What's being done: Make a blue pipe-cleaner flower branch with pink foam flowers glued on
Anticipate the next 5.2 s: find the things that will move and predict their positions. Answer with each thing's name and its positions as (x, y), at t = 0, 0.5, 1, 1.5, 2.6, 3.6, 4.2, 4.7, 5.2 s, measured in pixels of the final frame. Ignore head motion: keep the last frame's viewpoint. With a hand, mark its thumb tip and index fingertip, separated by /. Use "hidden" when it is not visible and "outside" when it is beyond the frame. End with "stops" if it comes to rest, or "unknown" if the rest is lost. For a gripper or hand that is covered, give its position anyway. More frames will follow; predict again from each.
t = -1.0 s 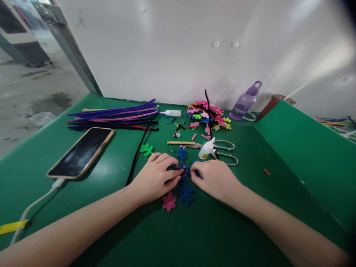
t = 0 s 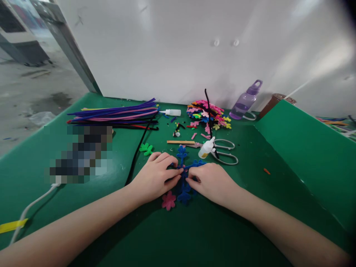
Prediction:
left hand: (179, 175)/(182, 174) (179, 176)/(183, 173) (180, 176)/(184, 173) (180, 175)/(183, 174) (180, 176)/(182, 175) (180, 176)/(185, 172) (175, 167)/(179, 167) stops
right hand: (191, 179)/(194, 183) (191, 174)/(192, 175) (194, 167)/(192, 165) (194, 165)/(191, 167) (188, 170)/(186, 168) (187, 173)/(185, 171) (188, 173)/(186, 168) (185, 171)/(181, 168) (184, 171)/(181, 171)

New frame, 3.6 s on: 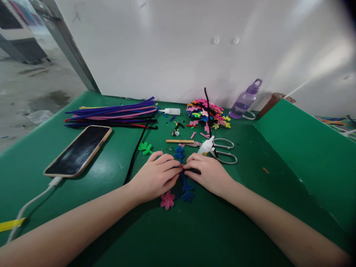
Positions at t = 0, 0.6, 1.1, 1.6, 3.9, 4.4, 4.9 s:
white glue bottle with yellow label: (206, 148) (206, 148) (206, 148) (206, 148) (209, 146) (217, 149) (228, 153)
left hand: (178, 175)/(184, 171) (174, 166)/(178, 166) (175, 166)/(177, 165) (175, 166)/(176, 167) (178, 169)/(180, 169) (218, 188)/(223, 184) (184, 188)/(193, 187)
right hand: (186, 172)/(183, 170) (187, 172)/(184, 167) (184, 170)/(180, 167) (182, 170)/(180, 170) (203, 146)/(204, 139) unknown

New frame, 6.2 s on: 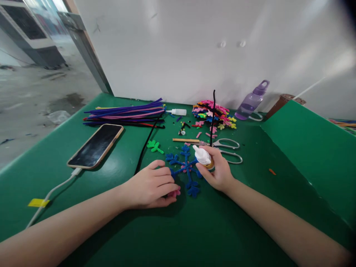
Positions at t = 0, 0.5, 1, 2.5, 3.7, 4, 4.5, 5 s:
white glue bottle with yellow label: (204, 158) (205, 157) (202, 157) (201, 165) (200, 163) (199, 164) stops
pink foam flower: (175, 193) (172, 171) (171, 171) (180, 181) stops
left hand: (175, 196)/(179, 190) (167, 167)/(170, 157) (167, 166)/(170, 159) (168, 168)/(174, 168) stops
right hand: (198, 166)/(200, 149) (198, 165)/(200, 148) (196, 164)/(206, 153) (197, 163)/(203, 167) (194, 164)/(194, 164) stops

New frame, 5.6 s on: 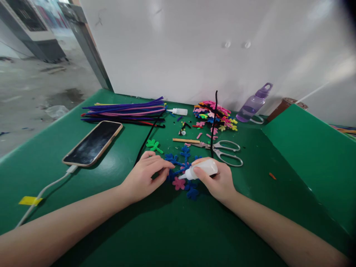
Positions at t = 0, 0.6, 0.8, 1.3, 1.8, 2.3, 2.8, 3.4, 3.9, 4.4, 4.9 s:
white glue bottle with yellow label: (201, 169) (202, 168) (199, 169) (195, 165) (191, 161) (192, 160) (195, 166) stops
left hand: (167, 169)/(174, 169) (192, 166)/(194, 163) (192, 174)/(192, 169) (191, 172)/(190, 165) (187, 164)/(191, 162) (187, 165)/(189, 160) (189, 172)/(192, 167) (192, 172)/(194, 168) stops
right hand: (194, 168)/(193, 169) (193, 172)/(198, 164) (190, 176)/(194, 166) (194, 171)/(193, 162) (198, 166)/(193, 164) (193, 169)/(192, 163) stops

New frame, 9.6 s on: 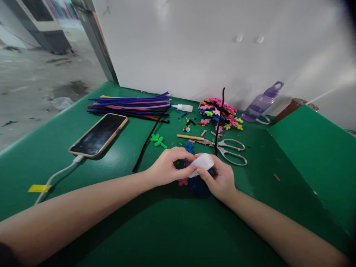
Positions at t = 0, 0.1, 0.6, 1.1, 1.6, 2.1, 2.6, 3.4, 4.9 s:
left hand: (197, 168)/(196, 167) (198, 169)/(197, 167) (198, 170)/(200, 168) (197, 167)/(197, 164) (197, 166)/(197, 165) (194, 165)/(194, 165) (195, 165)/(196, 165) (199, 168)/(199, 167) (197, 170)/(202, 161)

